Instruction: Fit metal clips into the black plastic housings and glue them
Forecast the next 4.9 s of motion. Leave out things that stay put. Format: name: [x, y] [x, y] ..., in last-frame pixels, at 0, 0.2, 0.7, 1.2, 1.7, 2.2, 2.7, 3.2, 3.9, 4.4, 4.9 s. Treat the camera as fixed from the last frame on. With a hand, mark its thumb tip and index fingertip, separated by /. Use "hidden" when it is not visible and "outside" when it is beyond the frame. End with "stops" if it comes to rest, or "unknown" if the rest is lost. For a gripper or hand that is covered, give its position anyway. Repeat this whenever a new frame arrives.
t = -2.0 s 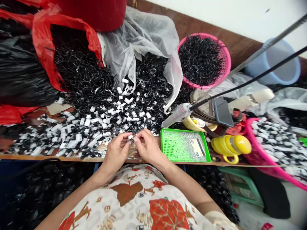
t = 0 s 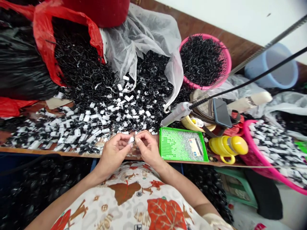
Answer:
round black plastic housing: hidden hidden hidden hidden hidden hidden hidden hidden [139, 105] [119, 123] [143, 136]
small white and black clip piece: [132, 140] [131, 139] [130, 143] [130, 145] [150, 145] [150, 150] [150, 150] [150, 150] [149, 149] [155, 133] [148, 140]
left hand: [133, 144]/[130, 139] [133, 143]/[130, 139] [130, 147]/[132, 142] [134, 147]/[132, 143] [139, 143]/[142, 137] [148, 109]/[153, 108] [155, 119]/[159, 119] [158, 123]/[161, 117] [143, 107]/[138, 107] [123, 121]/[122, 117] [145, 134]/[151, 129]
right hand: [137, 138]/[137, 141] [137, 137]/[137, 140] [132, 146]/[130, 144] [133, 150]/[129, 143] [150, 148]/[151, 143] [150, 152]/[150, 146] [149, 152]/[150, 146] [150, 152]/[150, 146] [150, 152]/[151, 147] [153, 136]/[157, 131] [149, 146]/[151, 137]

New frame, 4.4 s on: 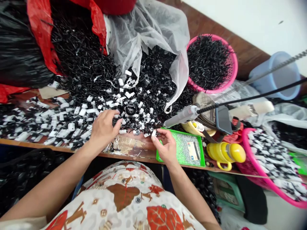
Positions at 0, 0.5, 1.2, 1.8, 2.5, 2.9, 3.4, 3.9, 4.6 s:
round black plastic housing: [117, 120] [142, 136] [118, 164] [114, 162] [101, 164] [106, 154] [111, 150] [109, 144] [123, 155]
small white and black clip piece: [154, 134] [147, 141] [119, 159] hidden hidden hidden hidden hidden hidden
thin curved black plastic strip: hidden hidden hidden hidden hidden hidden [110, 93] [109, 135] [127, 147]
left hand: [121, 119]/[120, 113] [144, 134]/[150, 130] [123, 163]/[124, 158] [117, 164]/[117, 153] [108, 160]/[106, 156] [109, 152]/[111, 145] [115, 147]/[112, 142] [111, 139]/[114, 134] [126, 151]/[128, 144]
right hand: [152, 137]/[156, 131] [147, 147]/[150, 139] [125, 162]/[124, 152] [115, 169]/[117, 159] [120, 112]/[120, 111] [118, 110]/[121, 111] [112, 95]/[112, 94] [118, 136]/[121, 138] [130, 145]/[134, 150]

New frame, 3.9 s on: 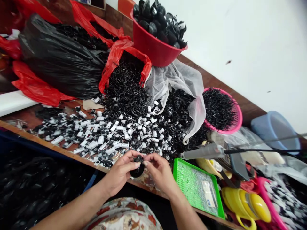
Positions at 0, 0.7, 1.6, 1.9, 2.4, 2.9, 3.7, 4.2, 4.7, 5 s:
round black plastic housing: [137, 167] [148, 183] [149, 188] [147, 194] [145, 191] [126, 176] [141, 181] [141, 178] [137, 176] [136, 176]
small white and black clip piece: hidden hidden hidden hidden hidden [127, 174] [141, 178] [140, 177] [138, 174] [136, 175]
thin curved black plastic strip: [143, 158] [160, 176] [168, 183] [163, 185] [162, 188] [153, 172] stops
left hand: [141, 162]/[141, 157] [153, 179]/[152, 171] [154, 191]/[151, 184] [150, 186]/[146, 186] [150, 196]/[146, 187] [131, 167]/[129, 162] [147, 170]/[140, 169] [145, 167]/[140, 166] [142, 164]/[139, 165] [140, 165]/[136, 166]
right hand: [145, 160]/[145, 162] [158, 173]/[157, 179] [156, 181]/[159, 191] [153, 183]/[157, 193] [152, 184]/[156, 194] [142, 183]/[144, 181] [166, 154]/[168, 158] [164, 155]/[161, 155] [162, 156]/[160, 155] [164, 155]/[164, 155]

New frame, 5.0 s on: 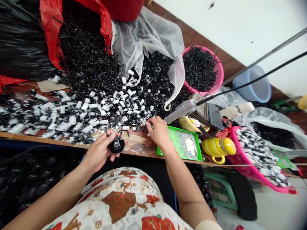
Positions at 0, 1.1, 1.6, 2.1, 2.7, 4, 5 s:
round black plastic housing: [117, 144] [123, 141] [117, 144] [114, 140] [121, 143] [121, 139] [124, 142]
small black plastic cover piece: hidden hidden hidden [151, 92] [144, 129] [137, 139] [126, 138]
left hand: [118, 134]/[117, 136] [124, 132]/[121, 134] [118, 131]/[117, 135] [112, 128]/[114, 132] [124, 131]/[123, 135] [125, 127]/[123, 131] [127, 147]/[128, 137]
right hand: [147, 123]/[147, 124] [135, 134]/[133, 136] [123, 146]/[122, 144] [151, 97]/[149, 93] [146, 131]/[145, 132] [135, 149]/[134, 147] [130, 148]/[128, 136]

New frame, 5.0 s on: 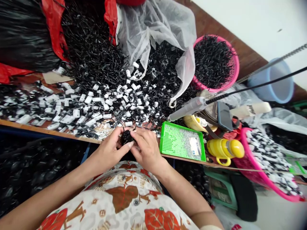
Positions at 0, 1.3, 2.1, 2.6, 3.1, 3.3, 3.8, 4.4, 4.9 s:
grey electric screwdriver: [188, 109] [188, 109] [188, 109] [188, 109] [193, 116] [195, 119] [219, 130] [201, 129] [191, 129]
round black plastic housing: [127, 138] [129, 139] [132, 155] [150, 143] [156, 141] stops
left hand: [129, 143]/[130, 133] [130, 144]/[130, 126] [134, 156]/[135, 149] [157, 144]/[153, 135] [162, 141]/[156, 134] [165, 142]/[155, 137] stops
right hand: [132, 145]/[130, 133] [138, 150]/[138, 143] [138, 151]/[137, 153] [186, 125]/[187, 118] unknown

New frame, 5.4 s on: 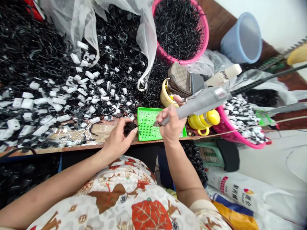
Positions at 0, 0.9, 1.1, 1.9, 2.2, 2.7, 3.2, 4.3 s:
grey electric screwdriver: [194, 105] [173, 106] [172, 106] [183, 108] [179, 111] [165, 110] [163, 113] [164, 109]
round black plastic housing: [131, 130] [136, 125] [129, 132] [132, 137] [132, 138] [132, 139] [131, 140] [130, 136]
right hand: [168, 105]/[169, 99] [157, 107]/[160, 103] [156, 108]/[159, 106] [160, 109]/[163, 102] [154, 114]/[154, 103] [140, 116]/[142, 113] [144, 118]/[146, 112] [138, 114]/[139, 106]

